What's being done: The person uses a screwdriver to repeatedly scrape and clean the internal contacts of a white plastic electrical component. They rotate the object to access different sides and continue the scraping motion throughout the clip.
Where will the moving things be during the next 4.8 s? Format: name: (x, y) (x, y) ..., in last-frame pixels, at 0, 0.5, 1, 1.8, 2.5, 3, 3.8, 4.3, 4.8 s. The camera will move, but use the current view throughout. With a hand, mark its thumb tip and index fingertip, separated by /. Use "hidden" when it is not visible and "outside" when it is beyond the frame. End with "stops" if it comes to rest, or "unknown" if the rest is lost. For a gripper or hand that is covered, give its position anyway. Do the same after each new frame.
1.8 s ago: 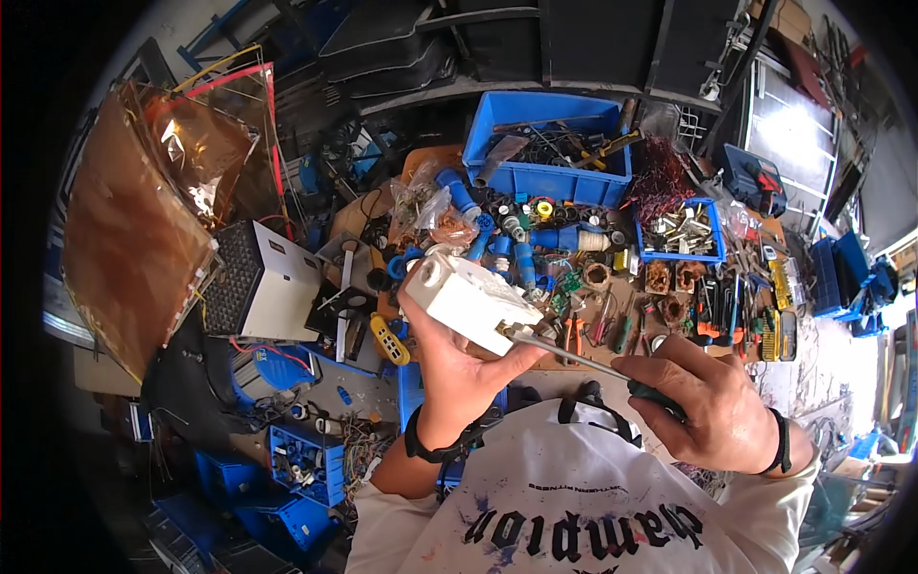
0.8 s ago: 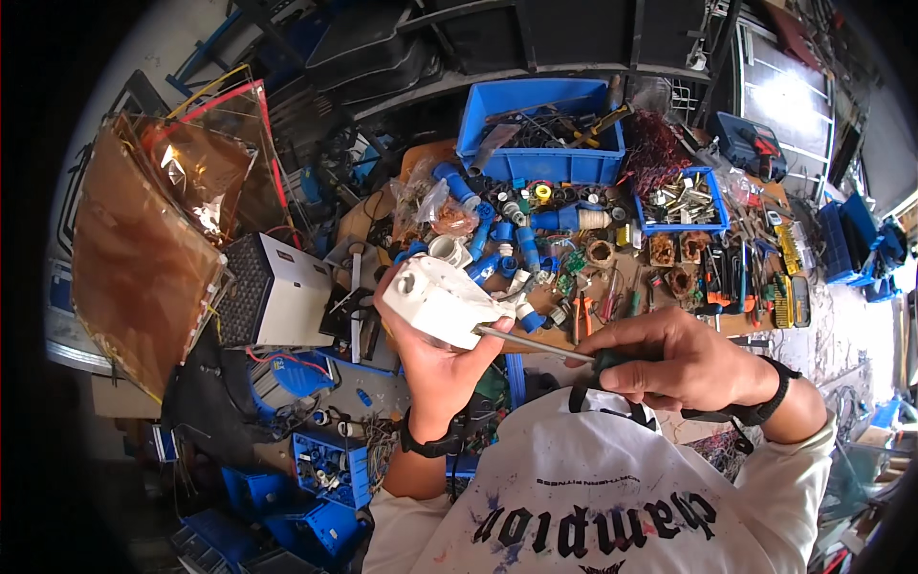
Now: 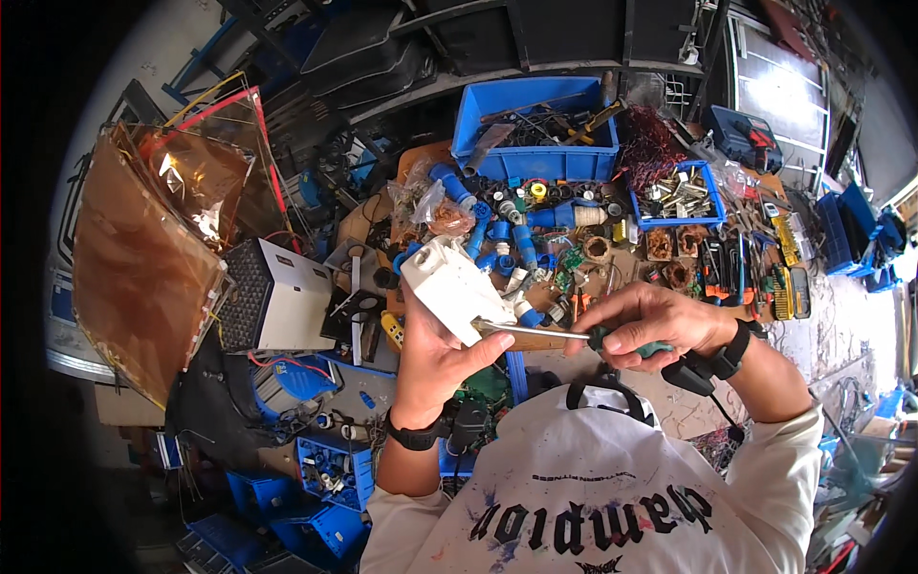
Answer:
white plastic electrical socket: (453, 290) (451, 290) (460, 280) (448, 258) (482, 239) (568, 201) (567, 192) (543, 206) (534, 220)
green-handled screwdriver: (577, 336) (578, 332) (582, 328) (561, 299) (596, 269) (658, 235) (638, 232) (616, 229) (596, 218)
left hand: (504, 339)/(448, 261) (503, 322)/(436, 260) (504, 312)/(440, 248) (482, 269)/(421, 228) (439, 229)/(488, 214) (530, 191)/(579, 187) (520, 172)/(567, 161) (492, 188)/(538, 179) (478, 204)/(532, 196)
right hand: (607, 352)/(572, 350) (611, 354)/(584, 326) (626, 351)/(599, 319) (586, 326)/(567, 294) (619, 309)/(619, 274) (684, 266)/(679, 232) (645, 250)/(638, 225) (625, 247)/(616, 228) (607, 234)/(607, 217)

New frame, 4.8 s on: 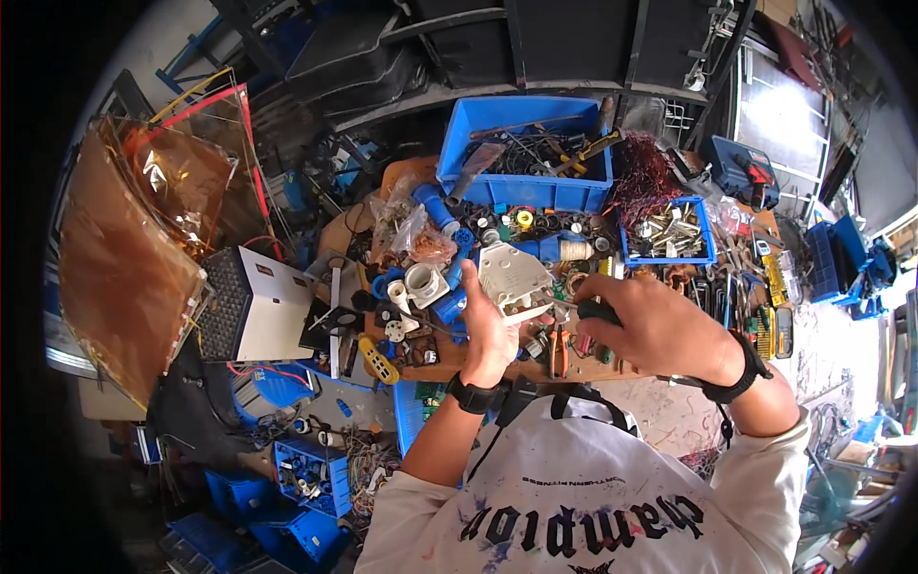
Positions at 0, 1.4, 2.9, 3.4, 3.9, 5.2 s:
white plastic electrical socket: (515, 283) (484, 278) (464, 301) (458, 304) (457, 314) (461, 315)
green-handled screwdriver: (579, 307) (562, 320) (582, 328) (580, 327) (584, 339) (588, 316)
left hand: (456, 264)/(515, 254) (447, 260)/(502, 249) (413, 272)/(479, 259) (410, 280)/(473, 261) (414, 292)/(491, 282) (431, 278)/(506, 288)
right hand: (589, 328)/(591, 303) (567, 343)/(560, 319) (633, 344)/(612, 325) (636, 343)/(605, 317) (631, 352)/(602, 331) (627, 330)/(601, 309)

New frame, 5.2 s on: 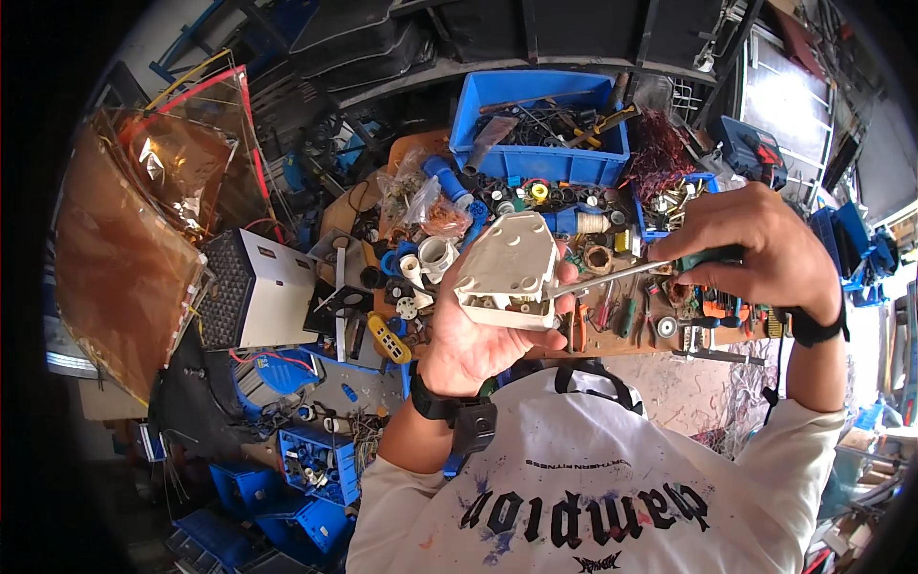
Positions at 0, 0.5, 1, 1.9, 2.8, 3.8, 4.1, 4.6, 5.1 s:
white plastic electrical socket: (508, 271) (513, 268) (521, 276) (503, 249) (475, 239) (469, 243) (460, 244) (447, 252) (443, 262)
green-handled screwdriver: (653, 265) (659, 286) (653, 281) (660, 291) (634, 283) (610, 283) (601, 270) (592, 306) (580, 333)
left hand: (474, 232)/(558, 242) (475, 228)/(559, 235) (495, 232)/(581, 251) (447, 221)/(524, 204) (420, 223)/(484, 193) (417, 232)/(480, 195) (419, 235)/(470, 198) (409, 245)/(459, 188) (413, 250)/(455, 194)
right hand: (689, 282)/(668, 257) (702, 301)/(682, 279) (688, 295)/(665, 272) (707, 315)/(687, 283) (683, 320)/(670, 280) (646, 319)/(640, 282) (631, 304)/(624, 265) (620, 341)/(612, 307) (605, 374)/(591, 339)

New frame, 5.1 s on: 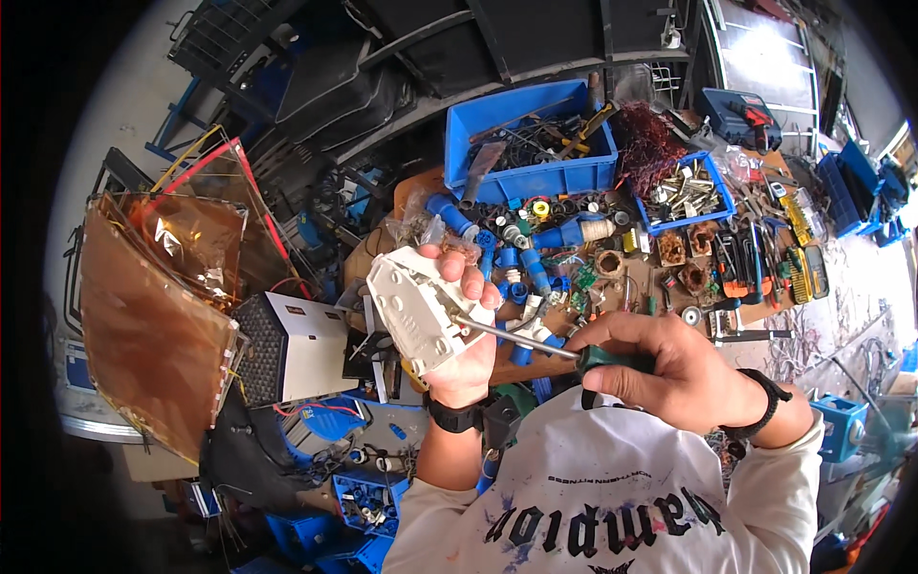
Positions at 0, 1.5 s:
white plastic electrical socket: (426, 309) (624, 267)
green-handled screwdriver: (559, 352) (688, 315)
left hand: (396, 304)/(426, 246) (665, 315)/(572, 223)
right hand: (588, 386)/(573, 355) (708, 350)/(691, 323)

